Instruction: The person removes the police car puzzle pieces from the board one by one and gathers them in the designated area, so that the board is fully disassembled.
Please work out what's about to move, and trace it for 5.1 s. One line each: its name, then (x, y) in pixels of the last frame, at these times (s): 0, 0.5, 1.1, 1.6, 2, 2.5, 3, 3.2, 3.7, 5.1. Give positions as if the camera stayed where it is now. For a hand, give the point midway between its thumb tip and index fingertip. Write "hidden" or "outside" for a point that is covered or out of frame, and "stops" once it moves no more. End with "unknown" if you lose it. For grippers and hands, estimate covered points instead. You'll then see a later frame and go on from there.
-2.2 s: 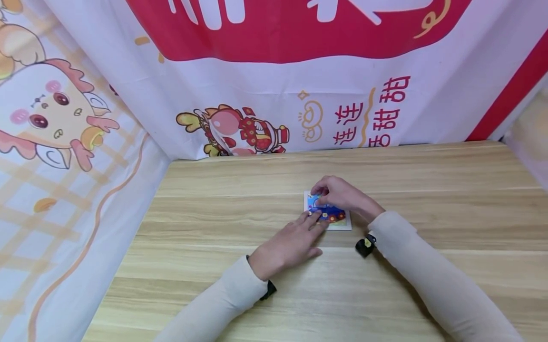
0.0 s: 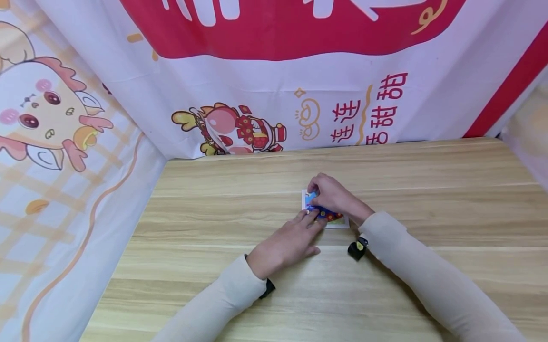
light blue sky corner puzzle piece: (310, 198) (310, 198) (310, 198) (310, 198) (311, 197) (309, 196) (310, 196) (310, 196) (312, 194) (361, 167)
right hand: (305, 198) (305, 197) (306, 197) (306, 197) (306, 197) (305, 197) (305, 196) (305, 195) (307, 192) (356, 163)

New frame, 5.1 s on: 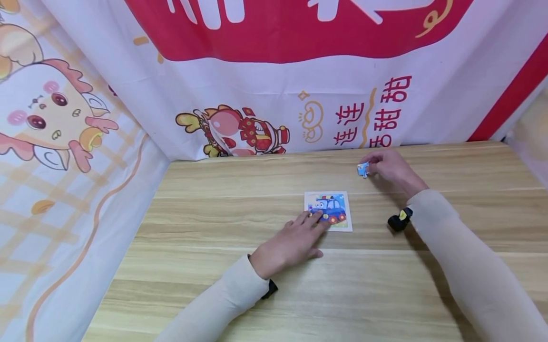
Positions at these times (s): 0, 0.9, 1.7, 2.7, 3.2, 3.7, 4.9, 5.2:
right hand: (359, 166) (362, 164) (362, 166) (361, 165) (349, 167) (330, 181) (315, 200) (316, 200)

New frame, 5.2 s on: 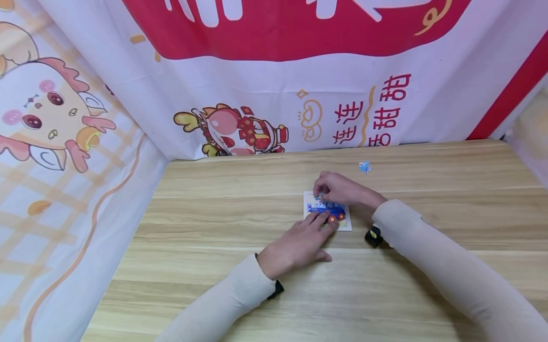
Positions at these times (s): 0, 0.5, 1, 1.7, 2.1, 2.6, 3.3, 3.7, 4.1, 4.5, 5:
police siren edge puzzle piece: (323, 198) (323, 198) (323, 198) (322, 197) (322, 197) (323, 196) (323, 196) (323, 196) (323, 195) (322, 194) (333, 185)
right hand: (315, 199) (315, 199) (315, 199) (315, 198) (316, 198) (316, 197) (316, 196) (316, 195) (316, 193) (315, 190) (328, 181)

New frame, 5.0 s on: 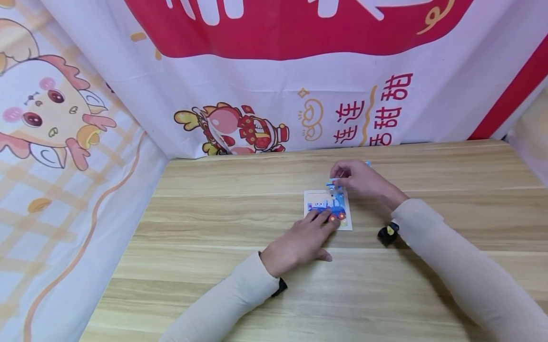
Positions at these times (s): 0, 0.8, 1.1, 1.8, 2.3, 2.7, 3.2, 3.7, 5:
police siren edge puzzle piece: (334, 184) (375, 167) (387, 166) (388, 165) (388, 166) (388, 165) (388, 166) (388, 167) hidden
right hand: (329, 180) (369, 162) (380, 160) (382, 161) (381, 161) (381, 162) (382, 163) (383, 163) (359, 172)

